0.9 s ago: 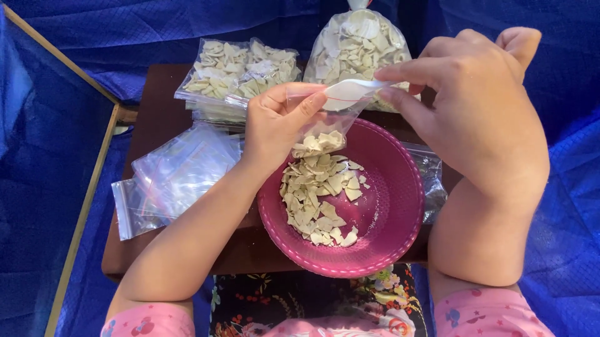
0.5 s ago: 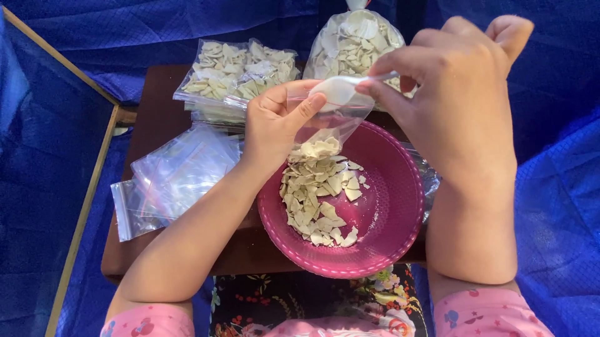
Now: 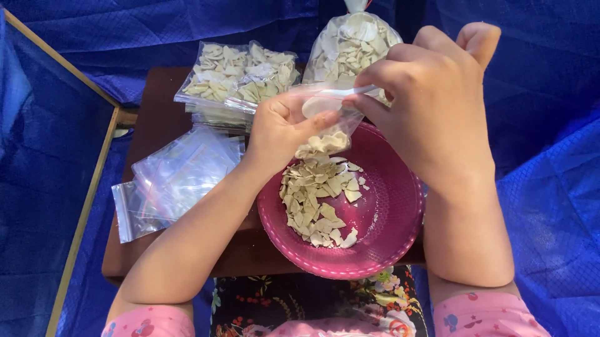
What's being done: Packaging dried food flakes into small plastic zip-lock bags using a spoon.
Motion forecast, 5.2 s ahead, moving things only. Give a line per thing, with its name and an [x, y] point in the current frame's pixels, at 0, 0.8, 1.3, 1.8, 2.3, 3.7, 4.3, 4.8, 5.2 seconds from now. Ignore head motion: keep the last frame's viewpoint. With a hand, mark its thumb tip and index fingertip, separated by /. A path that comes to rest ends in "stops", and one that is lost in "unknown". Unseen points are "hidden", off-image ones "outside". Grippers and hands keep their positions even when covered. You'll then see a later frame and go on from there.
white plastic spoon: [337, 97] [361, 155] [363, 233] [359, 221] [394, 99] [359, 86] [353, 112] [377, 77] [359, 198]
left hand: [332, 121]/[331, 98] [321, 94]/[318, 89] [320, 93]/[319, 88] [319, 91]/[319, 85] [326, 112]/[321, 81] [318, 101]/[322, 92] [335, 114]/[337, 101] [334, 106]/[337, 96] [327, 104]/[332, 93]
right hand: [356, 97]/[365, 87] [381, 138]/[381, 146] [378, 222]/[389, 231] [385, 213]/[380, 213] [438, 98]/[432, 85] [388, 76]/[385, 69] [383, 98]/[383, 105] [421, 72]/[419, 74] [388, 198]/[381, 189]

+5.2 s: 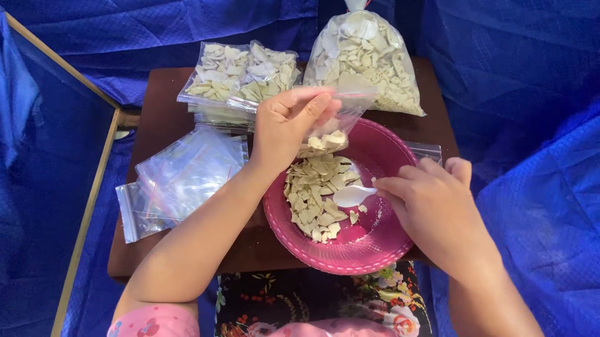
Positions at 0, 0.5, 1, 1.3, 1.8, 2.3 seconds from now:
white plastic spoon: [357, 195] [340, 209] [359, 198] [370, 181] [364, 81] [356, 96]
left hand: [324, 103]/[329, 91] [331, 102]/[332, 93] [332, 120]/[328, 82] [329, 113]/[327, 83] [331, 123]/[323, 81] [328, 113]/[326, 82]
right hand: [385, 194]/[379, 186] [363, 207]/[362, 207] [390, 200]/[383, 195] [401, 182]/[391, 179] [398, 76]/[400, 70] [382, 92]/[382, 88]

